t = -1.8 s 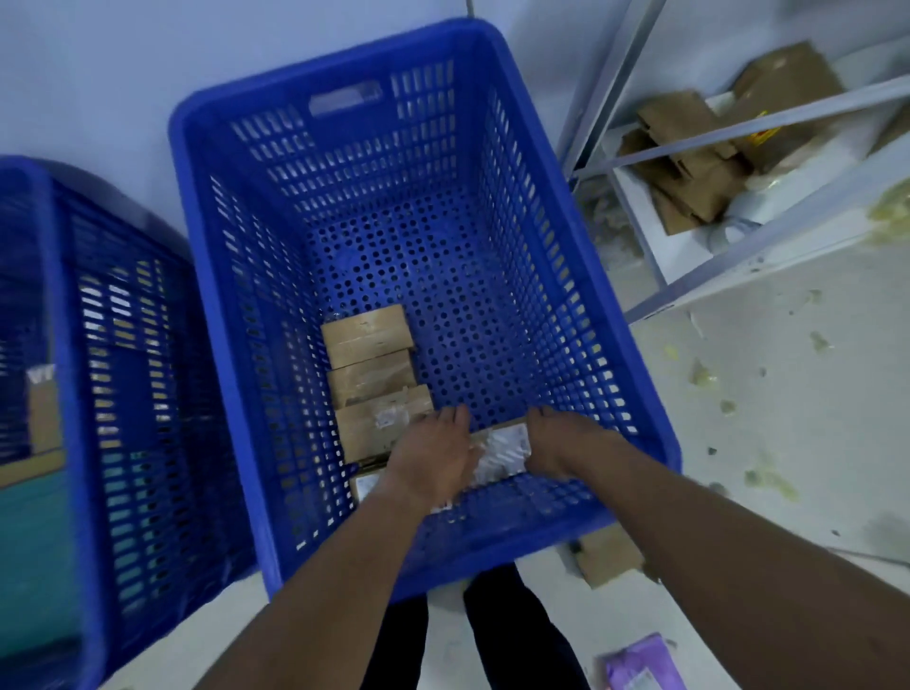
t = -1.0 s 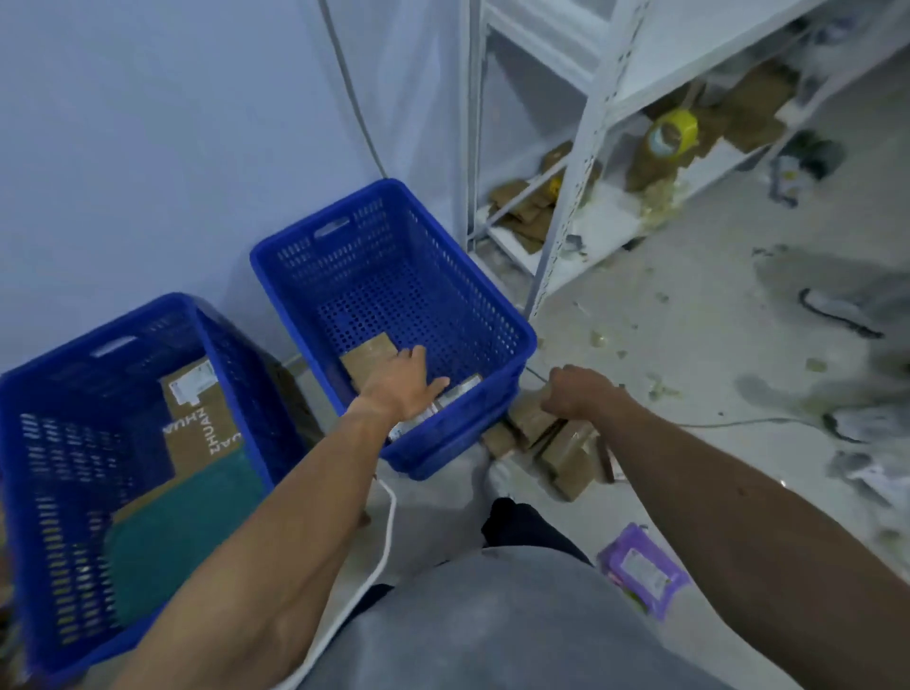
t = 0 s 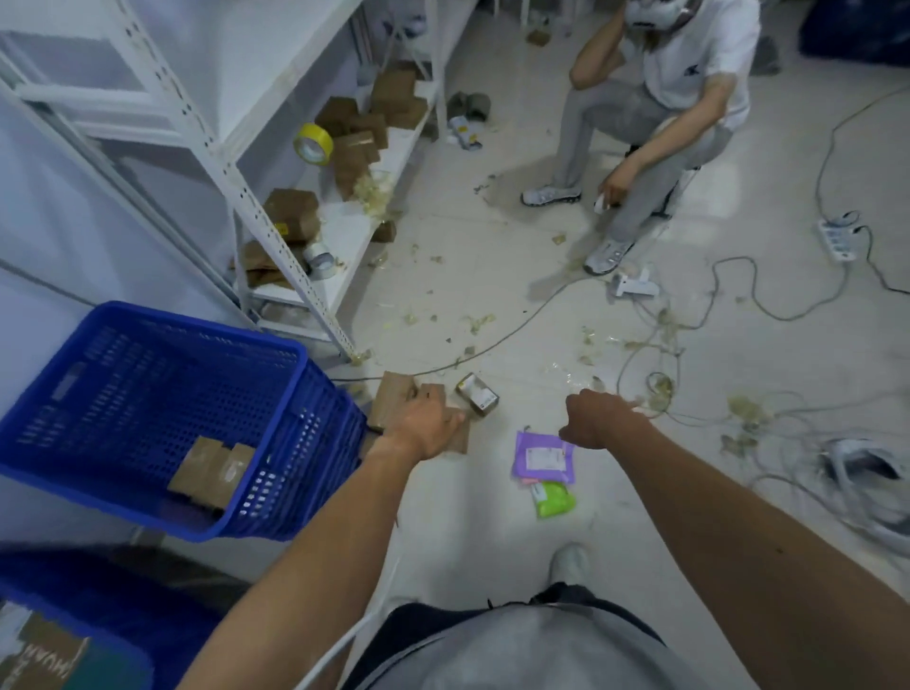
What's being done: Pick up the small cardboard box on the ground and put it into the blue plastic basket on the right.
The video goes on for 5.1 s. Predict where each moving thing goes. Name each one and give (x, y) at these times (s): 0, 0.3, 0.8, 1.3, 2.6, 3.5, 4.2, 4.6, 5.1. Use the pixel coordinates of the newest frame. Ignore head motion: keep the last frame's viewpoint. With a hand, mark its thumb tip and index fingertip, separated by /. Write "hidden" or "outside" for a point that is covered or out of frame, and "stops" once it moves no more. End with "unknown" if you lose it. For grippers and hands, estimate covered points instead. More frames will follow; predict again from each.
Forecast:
small plain brown cardboard box: (455, 431) (455, 431) (455, 431) (455, 431) (464, 429) (449, 386) (344, 444) (276, 483) (208, 423)
left hand: (461, 413)/(436, 396) (500, 415)/(473, 392) (474, 421)/(448, 412) (457, 428)/(442, 435) (467, 455)/(453, 439) (443, 421)/(420, 388) (346, 500)/(294, 453) (284, 537)/(222, 492) (216, 475)/(160, 436)
right hand: (561, 428)/(573, 411) (607, 426)/(611, 410) (564, 412)/(570, 400) (507, 409)/(510, 397) (474, 427)/(457, 416) (472, 389)/(441, 359) (387, 442)/(332, 404) (330, 472)/(267, 438) (256, 422)/(205, 393)

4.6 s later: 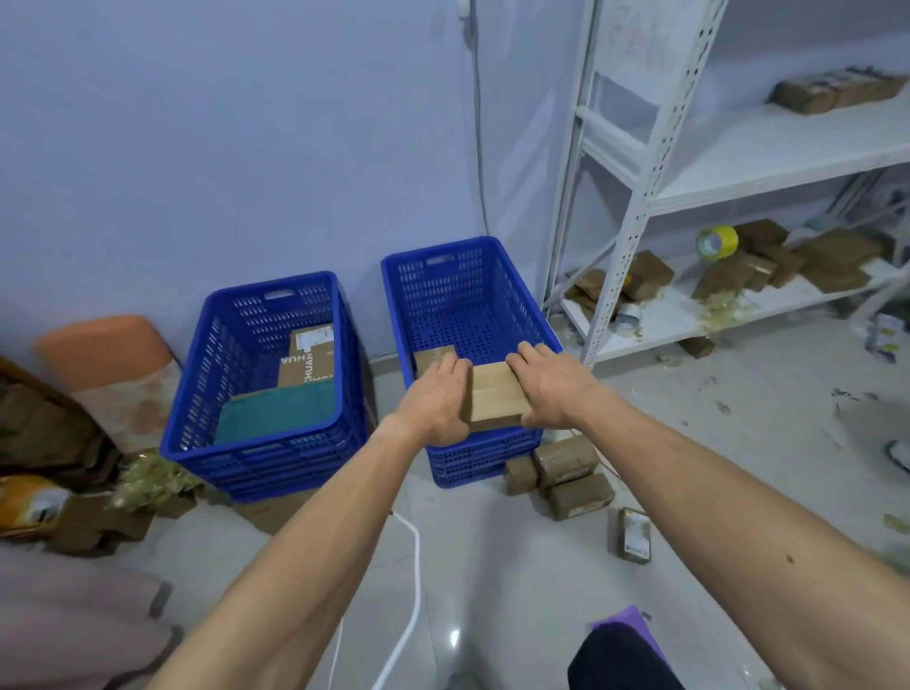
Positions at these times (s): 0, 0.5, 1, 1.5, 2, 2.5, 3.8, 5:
small plain brown cardboard box: (495, 394) (491, 335) (496, 307) (489, 347) (492, 378) stops
left hand: (467, 424)/(470, 370) (465, 363)/(466, 319) (480, 332)/(476, 300) (480, 360)/(477, 341) (481, 392)/(479, 374) (480, 387)/(480, 374) (484, 359)/(471, 332) (615, 468)/(634, 432)
right hand: (522, 423)/(514, 369) (509, 359)/(504, 320) (511, 324)/(504, 296) (502, 353)/(496, 332) (507, 382)/(498, 364) (507, 385)/(498, 367) (550, 382)/(557, 371) (660, 563)/(683, 562)

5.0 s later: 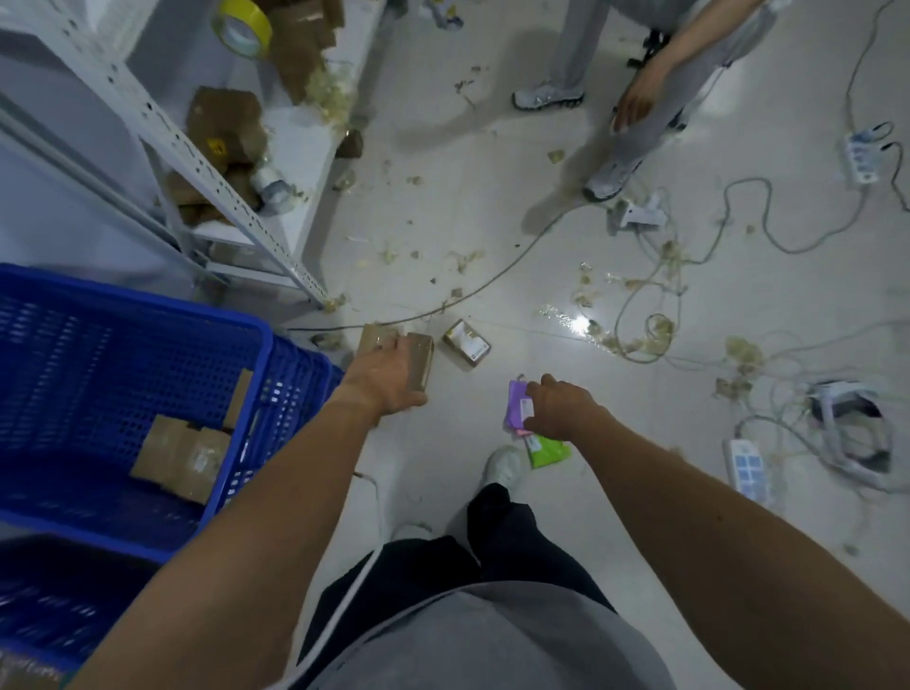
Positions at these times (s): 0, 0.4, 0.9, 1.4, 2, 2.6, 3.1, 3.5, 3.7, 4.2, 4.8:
small taped box with white label: (466, 341) (466, 341) (466, 341) (472, 347) (471, 353) (455, 333) (417, 387) (307, 504) (238, 595) outside (60, 497)
left hand: (426, 396)/(403, 341) (455, 368)/(440, 326) (452, 355)/(450, 331) (453, 350)/(465, 327) (456, 362)/(463, 337) (439, 355)/(436, 319) (418, 426)/(377, 379) (332, 541)/(270, 512) (281, 624)/(202, 599) outside (92, 509)/(29, 521)
right hand: (526, 419)/(532, 391) (520, 393)/(531, 373) (489, 373)/(501, 363) (473, 361)/(486, 343) (474, 371)/(481, 340) (471, 356)/(463, 312) (457, 398)/(410, 353) (354, 496)/(289, 470) (290, 588)/(213, 555) (177, 661)/(76, 649) (134, 465)/(43, 465)

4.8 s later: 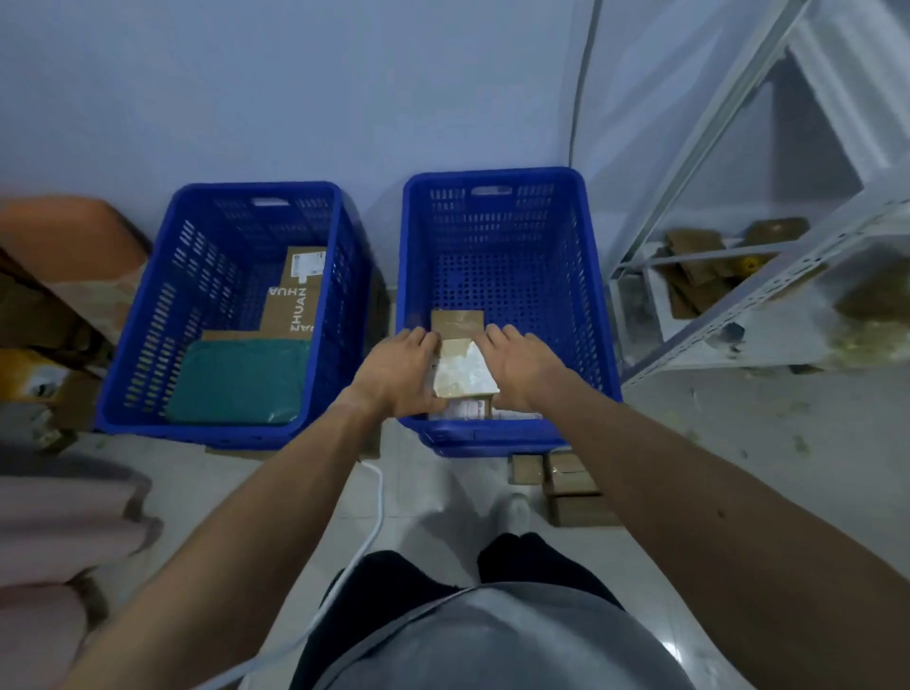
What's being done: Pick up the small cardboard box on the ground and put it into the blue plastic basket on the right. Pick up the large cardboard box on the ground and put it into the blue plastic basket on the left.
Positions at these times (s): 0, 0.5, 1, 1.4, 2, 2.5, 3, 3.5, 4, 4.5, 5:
small taped box with white label: (464, 368) (525, 354) (523, 393) (520, 408) (523, 406) (523, 406) (523, 406) hidden hidden hidden hidden
left hand: (462, 400)/(436, 346) (512, 379)/(506, 339) (511, 411)/(508, 380) (507, 421)/(506, 391) (512, 410)/(504, 377) (517, 388)/(498, 354) (511, 448)/(504, 389) (541, 581)/(554, 501) (600, 626)/(581, 585) (586, 595)/(573, 566) (567, 546)/(553, 522)
right hand: (492, 398)/(477, 334) (545, 382)/(537, 325) (551, 410)/(540, 376) (544, 422)/(536, 392) (541, 415)/(543, 392) (553, 400)/(561, 375) (580, 483)/(602, 457) (646, 672)/(689, 655) outside (663, 640)/(672, 621) (613, 551)/(633, 543)

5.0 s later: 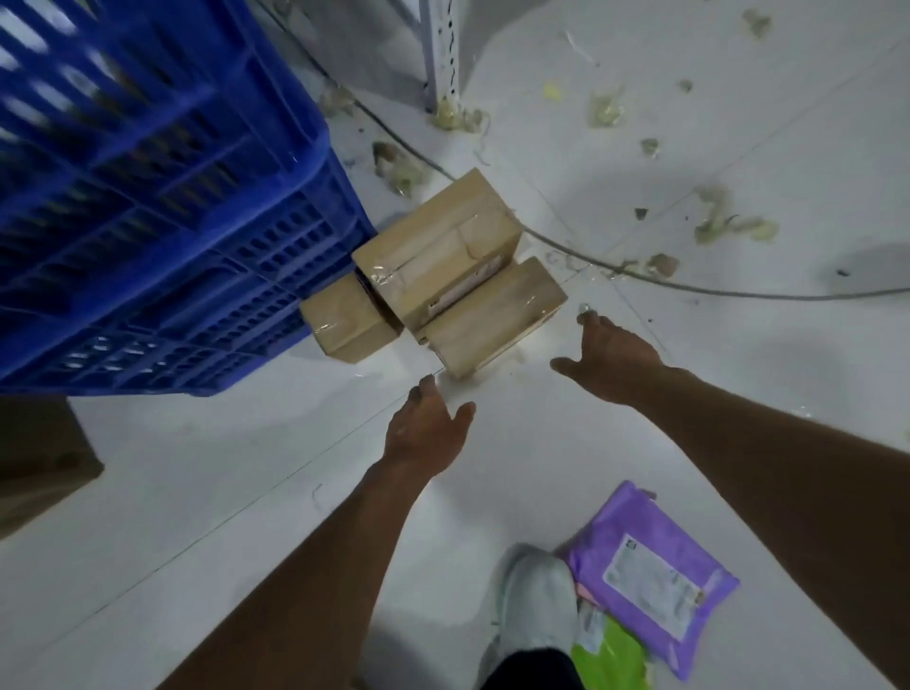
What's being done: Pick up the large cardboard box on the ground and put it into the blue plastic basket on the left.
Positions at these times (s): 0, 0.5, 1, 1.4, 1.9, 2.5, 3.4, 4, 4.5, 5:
cardboard box with yellow fragile sticker: (495, 317) (491, 333) (494, 385) (493, 389) (461, 399) hidden hidden hidden hidden hidden
left hand: (470, 399)/(431, 375) (472, 379)/(440, 366) (468, 431)/(426, 355) (467, 421)/(458, 355) (415, 485)/(403, 341) unknown
right hand: (557, 354)/(586, 317) (525, 321)/(557, 308) (511, 392)/(548, 341) (520, 426)/(506, 344) (516, 477)/(493, 319) unknown

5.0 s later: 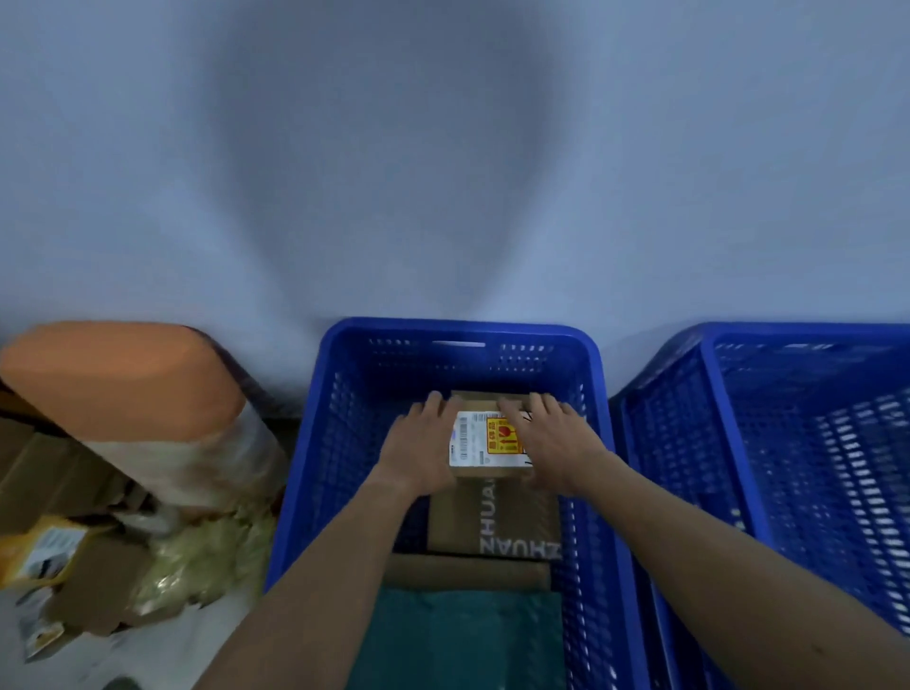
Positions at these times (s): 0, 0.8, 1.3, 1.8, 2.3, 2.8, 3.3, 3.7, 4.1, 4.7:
cardboard box with yellow fragile sticker: (489, 441) (506, 403) (509, 405) (509, 405) (509, 405) (509, 405) (509, 405) (509, 405) (509, 405) hidden
left hand: (471, 468)/(458, 398) (466, 426)/(479, 376) (501, 477)/(489, 394) outside/(592, 524) outside unknown
right hand: (520, 471)/(503, 389) (544, 423)/(536, 384) (593, 483)/(581, 439) outside/(802, 598) unknown

